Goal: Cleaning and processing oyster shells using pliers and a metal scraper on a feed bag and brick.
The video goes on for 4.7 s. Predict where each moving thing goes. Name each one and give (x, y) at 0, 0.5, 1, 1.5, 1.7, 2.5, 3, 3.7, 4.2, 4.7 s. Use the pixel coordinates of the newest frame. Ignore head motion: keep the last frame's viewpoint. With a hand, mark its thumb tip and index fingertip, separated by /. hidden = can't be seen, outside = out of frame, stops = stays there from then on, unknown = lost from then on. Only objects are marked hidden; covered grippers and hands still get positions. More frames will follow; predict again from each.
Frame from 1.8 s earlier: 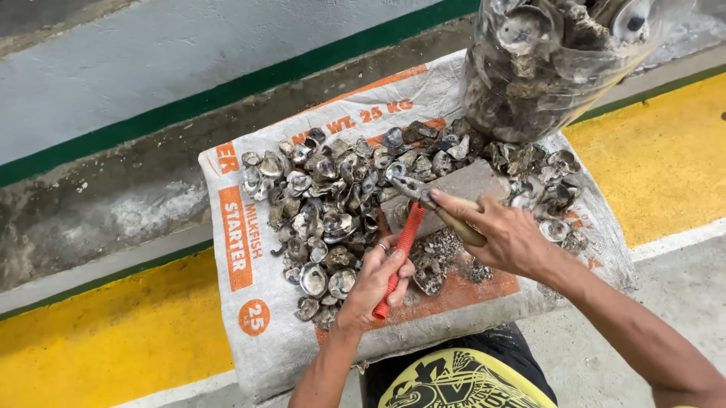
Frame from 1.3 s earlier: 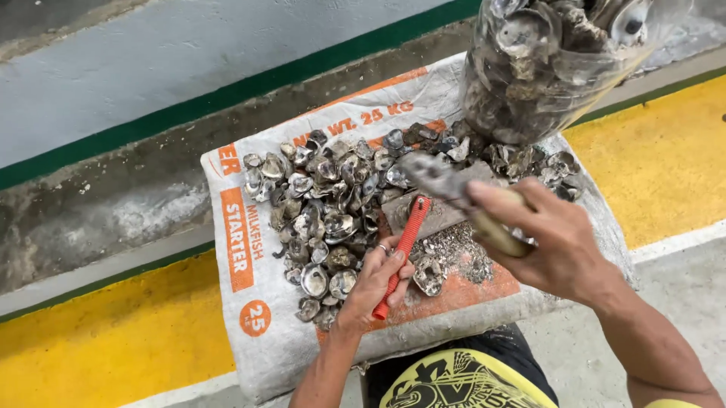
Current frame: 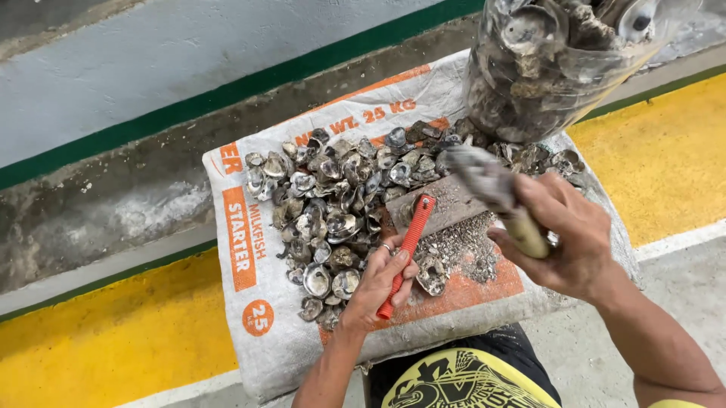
pliers with olive-yellow handles: (503, 202) (489, 199) (440, 205) (447, 205) (449, 197) (456, 199) (447, 201) (443, 202) stops
right hand: (486, 234)/(494, 189) (479, 229)/(487, 187) (456, 234)/(437, 192) (462, 227)/(447, 187) (473, 232)/(451, 187) (473, 235)/(462, 188) (464, 235)/(444, 193) (458, 237)/(442, 193) (458, 235)/(437, 194) (464, 239)/(439, 191)

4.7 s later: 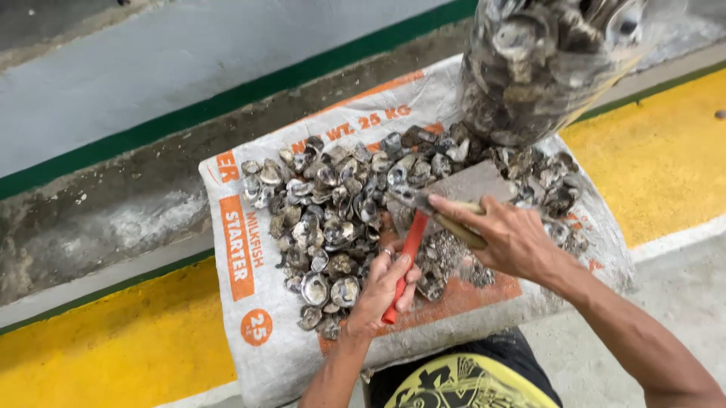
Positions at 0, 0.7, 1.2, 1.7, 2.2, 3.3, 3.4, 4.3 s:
pliers with olive-yellow handles: (437, 211) (440, 213) (456, 197) (445, 209) (434, 219) (473, 204) (469, 211) (457, 222)
red-handled metal scraper tool: (407, 262) (408, 262) (409, 256) (410, 260) (410, 259) (393, 254) stops
left hand: (406, 257)/(413, 247) (409, 253)/(415, 245) (408, 254)/(414, 244) (410, 253)/(417, 244) (410, 254)/(418, 246) (393, 248)/(416, 245) (391, 244)/(416, 245) (387, 240)/(414, 241)
right hand: (462, 246)/(437, 200) (455, 229)/(437, 206) (456, 223)/(437, 181) (469, 234)/(446, 197) (461, 234)/(433, 203) (475, 247)/(484, 192) (474, 250)/(480, 200) (468, 255)/(464, 210)

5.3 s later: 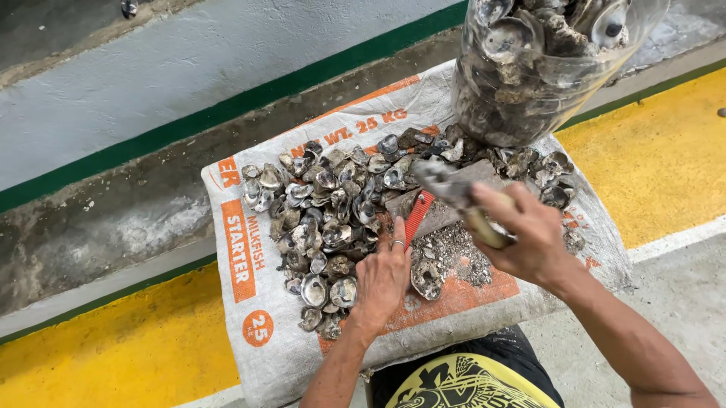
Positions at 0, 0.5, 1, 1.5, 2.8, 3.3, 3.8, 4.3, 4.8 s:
pliers with olive-yellow handles: (465, 199) (470, 195) (437, 204) (435, 211) (452, 217) (442, 227) (483, 177) (456, 192) (452, 201)
red-handled metal scraper tool: (403, 240) (403, 241) (404, 242) (405, 244) (383, 247) (385, 249) (378, 253) (371, 250) (376, 242)
dark gray oyster shell: (413, 203) (413, 203) hidden hidden (407, 200) (412, 201) (405, 212) stops
left hand: (409, 252)/(395, 222) (406, 251)/(394, 219) (401, 249)/(393, 217) (403, 249)/(395, 216) (378, 241)/(399, 234) (381, 241)/(399, 239) (376, 248)/(400, 239) (370, 254)/(381, 236) (375, 248)/(378, 214)
right hand: (463, 225)/(466, 189) (466, 221)/(466, 185) (459, 231)/(440, 194) (460, 233)/(438, 199) (460, 249)/(463, 202) (460, 252)/(456, 209) (490, 212)/(501, 171) (468, 225)/(477, 185) (460, 240)/(469, 181)

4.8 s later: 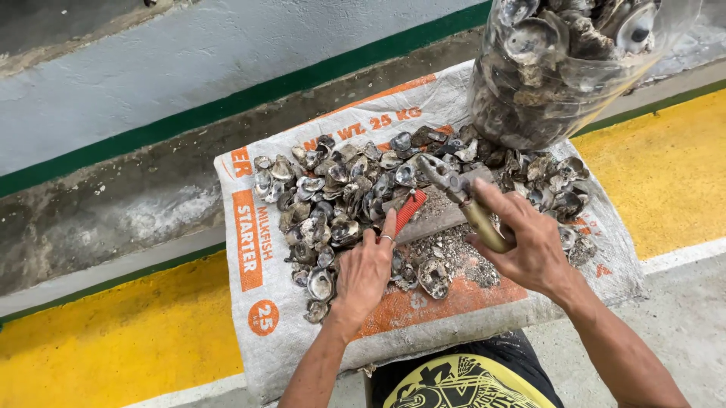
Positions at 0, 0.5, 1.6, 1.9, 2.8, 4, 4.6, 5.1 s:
pliers with olive-yellow handles: (464, 201) (450, 189) (430, 204) (457, 197) (446, 206) (443, 208) (460, 213) (459, 220)
red-handled metal scraper tool: (385, 238) (386, 239) (389, 246) (392, 249) (389, 243) (385, 245) (391, 244) (387, 254)
left hand: (383, 243)/(387, 210) (374, 254)/(387, 213) (402, 241)/(394, 249) (403, 247)/(397, 253) (401, 238)/(392, 248) (401, 243)/(382, 228) (402, 242)/(401, 235) (383, 242)/(407, 250)
right hand: (469, 240)/(482, 181) (462, 224)/(450, 181) (443, 229)/(423, 193) (471, 230)/(454, 187) (461, 238)/(444, 201) (457, 250)/(452, 201) (463, 253)/(472, 205) (462, 261)/(468, 206)

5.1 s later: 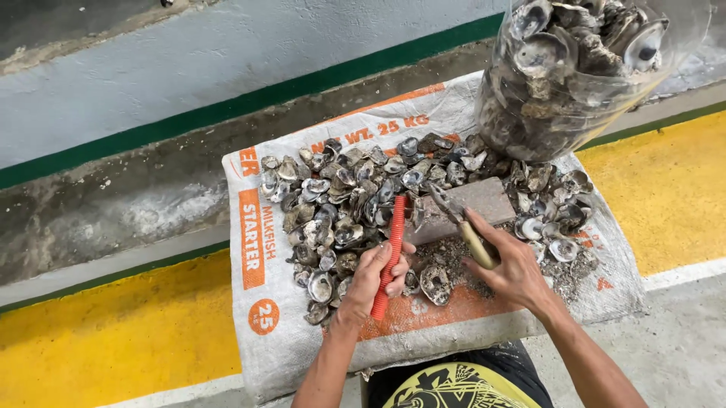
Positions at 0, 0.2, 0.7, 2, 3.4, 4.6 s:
pliers with olive-yellow handles: (463, 224) (468, 231) (453, 224) (460, 202) stops
dark gray oyster shell: (416, 212) (413, 204) (401, 206) (420, 219) (418, 232) (421, 224)
left hand: (388, 244)/(411, 253) (384, 239)/(408, 247) (374, 241)/(399, 250) (393, 252)/(411, 259) (388, 223)/(402, 235) (405, 248)/(411, 239)
right hand: (464, 266)/(472, 212) (458, 261)/(467, 214) (456, 254)/(463, 209) (416, 246)/(419, 198) (414, 247)/(413, 214) (437, 242)/(437, 191)

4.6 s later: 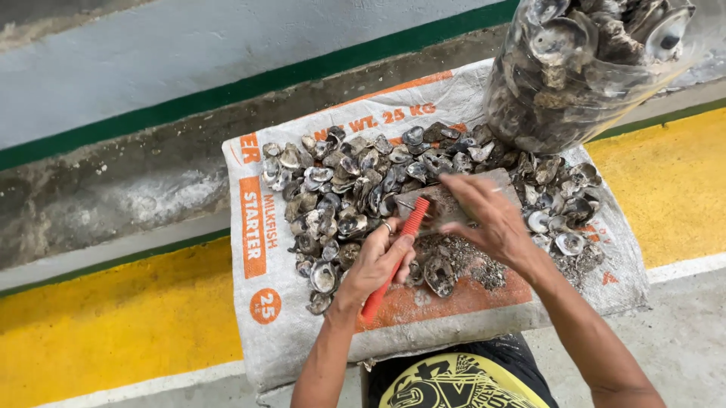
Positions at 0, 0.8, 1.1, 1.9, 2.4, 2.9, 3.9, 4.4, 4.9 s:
pliers with olive-yellow handles: (467, 193) (486, 194) (482, 219) (470, 235) (479, 239) (458, 207) (460, 208) (460, 208) (458, 201)
red-handled metal scraper tool: (395, 257) (400, 238) (402, 236) (399, 237) (395, 227) (379, 243) (376, 258) (372, 260) (341, 236)
dark gray oyster shell: (428, 213) (427, 196) (428, 197) (436, 207) (447, 206) (453, 182) (471, 119) outside hidden
left hand: (411, 237)/(416, 229) (415, 220)/(412, 219) (416, 218)/(413, 215) (412, 214)/(413, 214) (405, 200)/(411, 206) (397, 226)/(392, 223) (393, 238)/(392, 237) (388, 241)/(387, 239) (361, 220)/(349, 220)
right hand: (444, 232)/(445, 181) (498, 245)/(507, 195) (499, 262)/(504, 211) (493, 272)/(496, 229) (502, 289)/(503, 241) (477, 244)/(481, 200) (494, 129)/(481, 100) (581, 27)/outside (464, 223)/(461, 180)

